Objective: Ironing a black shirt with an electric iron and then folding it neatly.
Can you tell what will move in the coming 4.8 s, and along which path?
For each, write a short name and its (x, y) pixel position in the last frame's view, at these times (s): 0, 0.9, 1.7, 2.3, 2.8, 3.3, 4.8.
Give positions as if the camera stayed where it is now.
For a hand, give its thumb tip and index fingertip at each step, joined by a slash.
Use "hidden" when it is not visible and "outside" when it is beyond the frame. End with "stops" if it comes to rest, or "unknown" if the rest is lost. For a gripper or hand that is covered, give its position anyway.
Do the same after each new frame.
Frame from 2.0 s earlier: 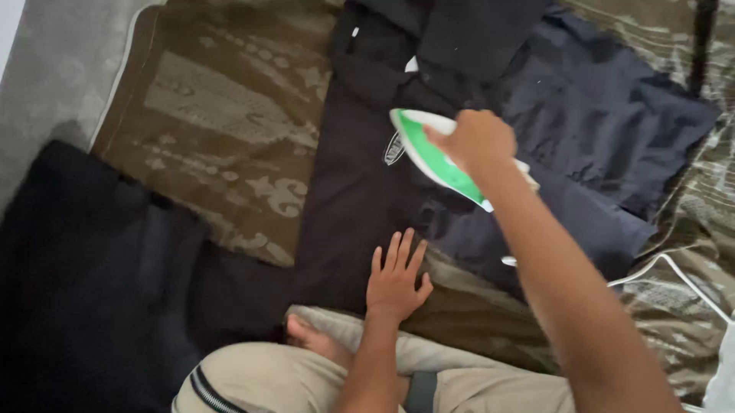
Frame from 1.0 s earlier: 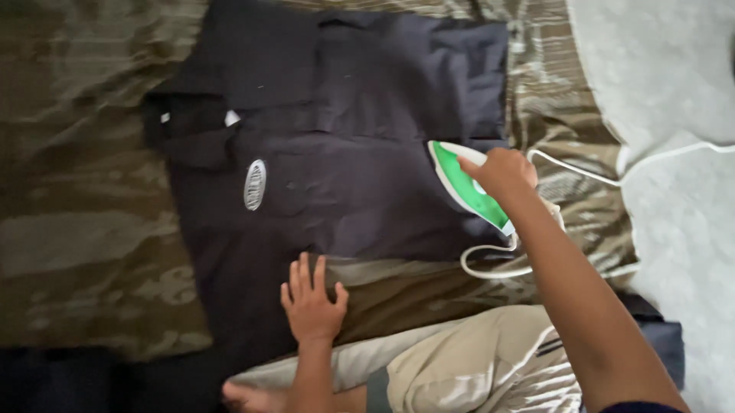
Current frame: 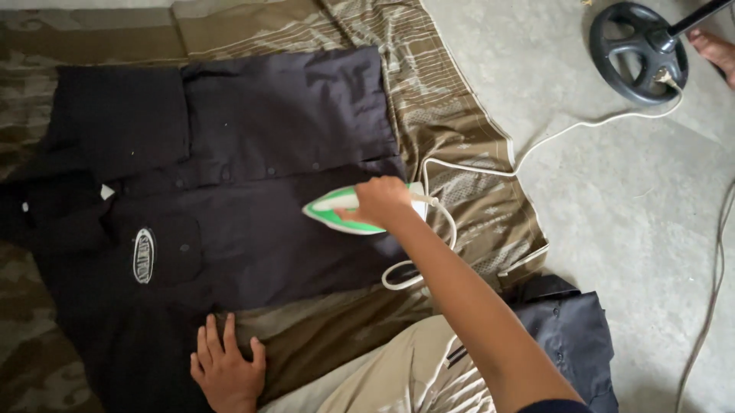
green and white electric iron: (362, 209) (360, 224) (350, 241) (341, 237) (347, 221) (373, 211) (299, 286)
left hand: (251, 342)/(231, 318) (254, 347)/(230, 322) (253, 345)/(231, 320) (251, 343)/(229, 320) (253, 345)/(229, 320) (251, 344)/(229, 321) (229, 372)/(210, 355)
right hand: (334, 212)/(365, 201) (343, 234)/(369, 212) (321, 244)/(359, 227) (311, 248)/(349, 225) (322, 219)/(359, 206) (342, 203)/(384, 192) (267, 300)/(302, 263)

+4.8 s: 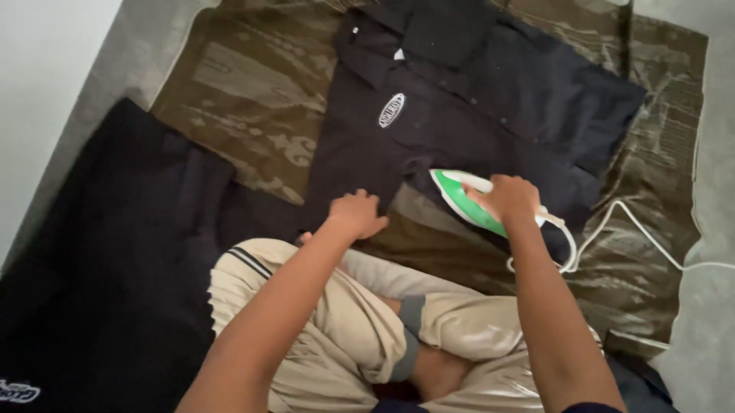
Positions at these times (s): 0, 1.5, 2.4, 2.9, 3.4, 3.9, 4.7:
green and white electric iron: (482, 201) (392, 134) (369, 95) (364, 109) (365, 150) (350, 182) (344, 208)
left hand: (385, 220)/(372, 202) (379, 217)/(371, 219) (373, 214)/(371, 213) (408, 210)/(406, 212) (345, 182)/(364, 157) (284, 215)/(269, 184) (277, 208)/(268, 185)
right hand: (462, 191)/(490, 190) (371, 121)/(407, 129) (345, 70)/(386, 78) (340, 91)/(382, 96) (361, 141)/(385, 142) (326, 180)/(362, 174) (325, 215)/(355, 204)

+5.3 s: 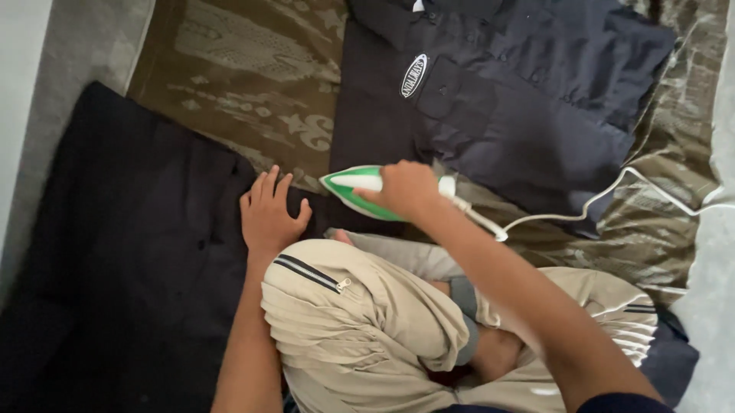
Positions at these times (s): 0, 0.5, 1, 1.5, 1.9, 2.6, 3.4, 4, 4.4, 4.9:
green and white electric iron: (379, 192) (384, 166) (388, 163) (531, 183) (586, 205) (590, 174) (592, 137) (593, 133) (596, 134) (602, 138)
left hand: (303, 202)/(288, 178) (302, 202)/(287, 176) (304, 204)/(287, 179) (309, 207)/(294, 177) (314, 196)/(285, 179) (509, 209)/(516, 177) (518, 337)/(514, 306) (492, 295)/(489, 279) unknown
right hand: (357, 194)/(390, 184) (363, 166)/(399, 158) (361, 154)/(398, 152) (515, 161)/(546, 175) (581, 181)/(602, 198) (581, 153)/(597, 168) (581, 118)/(601, 127) (583, 114)/(600, 126) (586, 115)/(598, 126) (585, 127)/(600, 129)

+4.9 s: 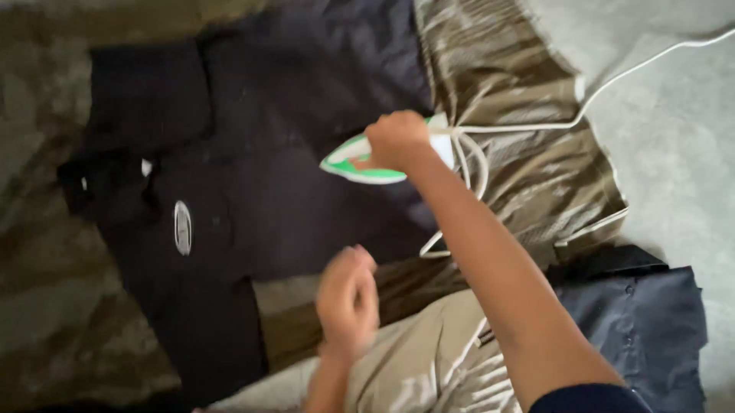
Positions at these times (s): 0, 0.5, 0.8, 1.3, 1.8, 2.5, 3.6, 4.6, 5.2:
green and white electric iron: (381, 156) (384, 157) (405, 161) (382, 169) (305, 174) (473, 156) (580, 195) (590, 183) (590, 183)
black shirt with white chest patches: (253, 161) (253, 161) (253, 161) (253, 161) (253, 161) (253, 161) (253, 161) (261, 163) (250, 177)
left hand: (361, 276)/(369, 262) (338, 284)/(334, 258) (337, 283)/(333, 258) (338, 286)/(332, 258) (335, 287)/(332, 259) (338, 286)/(335, 258) (322, 296)/(312, 270) (157, 298)/(148, 295) (126, 305)/(149, 300)
right hand: (348, 166)/(379, 143) (348, 158)/(387, 145) (370, 163)/(411, 147) (347, 183)/(382, 162) (250, 186)/(299, 161) (432, 136)/(488, 133) (583, 222)/(613, 211) (252, 276)/(267, 266) (259, 258)/(262, 269)

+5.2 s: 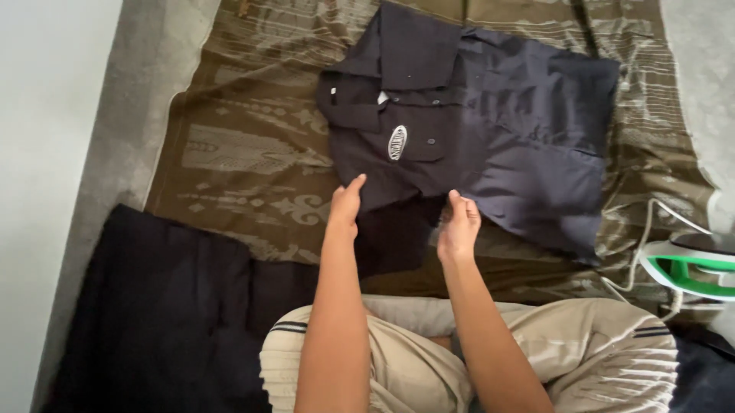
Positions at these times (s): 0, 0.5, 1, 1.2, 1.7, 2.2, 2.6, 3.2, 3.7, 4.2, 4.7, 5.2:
black shirt with white chest patches: (465, 138) (477, 129) (482, 135) (474, 134) (476, 126) (521, 136) (505, 227) (507, 224) (530, 278) (491, 262) (509, 263) (474, 227)
left hand: (370, 172)/(349, 185) (364, 156)/(369, 158) (378, 181)/(375, 191) (382, 186)/(377, 188) (388, 168)/(391, 179) (386, 140)/(385, 138) (336, 279)/(337, 269) (398, 281)/(376, 278) (359, 387)/(344, 405) (415, 371)/(372, 340) (441, 267)/(413, 248) (436, 257)/(407, 234)
right hand: (452, 196)/(452, 205) (552, 199)/(542, 202) (545, 198)/(540, 197) (498, 194)/(496, 186) (542, 185)/(528, 177) (704, 192)/(681, 173) (651, 297)/(637, 282) (663, 302)/(654, 305) (689, 387)/outside (705, 369)/(717, 342) (511, 287)/(502, 265) (437, 210)/(431, 194)

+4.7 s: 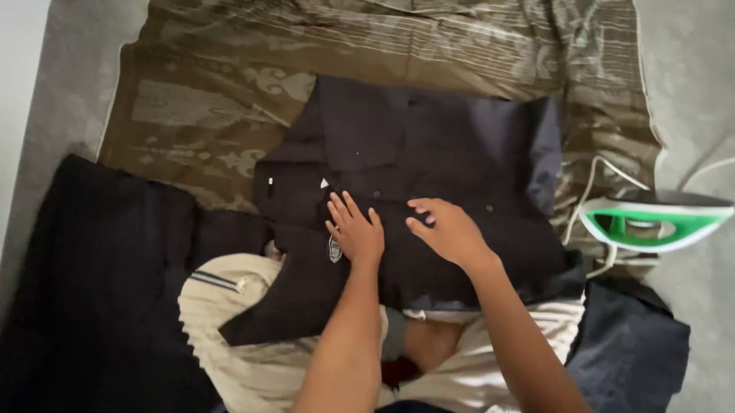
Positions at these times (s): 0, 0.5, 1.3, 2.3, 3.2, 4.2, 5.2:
black shirt with white chest patches: (413, 201) (409, 178) (401, 163) (395, 177) (433, 183) (398, 190) (419, 186)
left hand: (370, 212)/(343, 194) (371, 206)/(342, 183) (371, 210)/(341, 186) (369, 204)/(344, 181) (370, 211)/(344, 192) (521, 299)/(530, 272) (484, 217)/(482, 196)
right hand: (412, 222)/(410, 204) (375, 162)/(372, 148) (369, 100)/(371, 85) (538, 173)/(543, 182) (602, 291)/(593, 278) (524, 203)/(544, 218) (598, 231)/(590, 230)

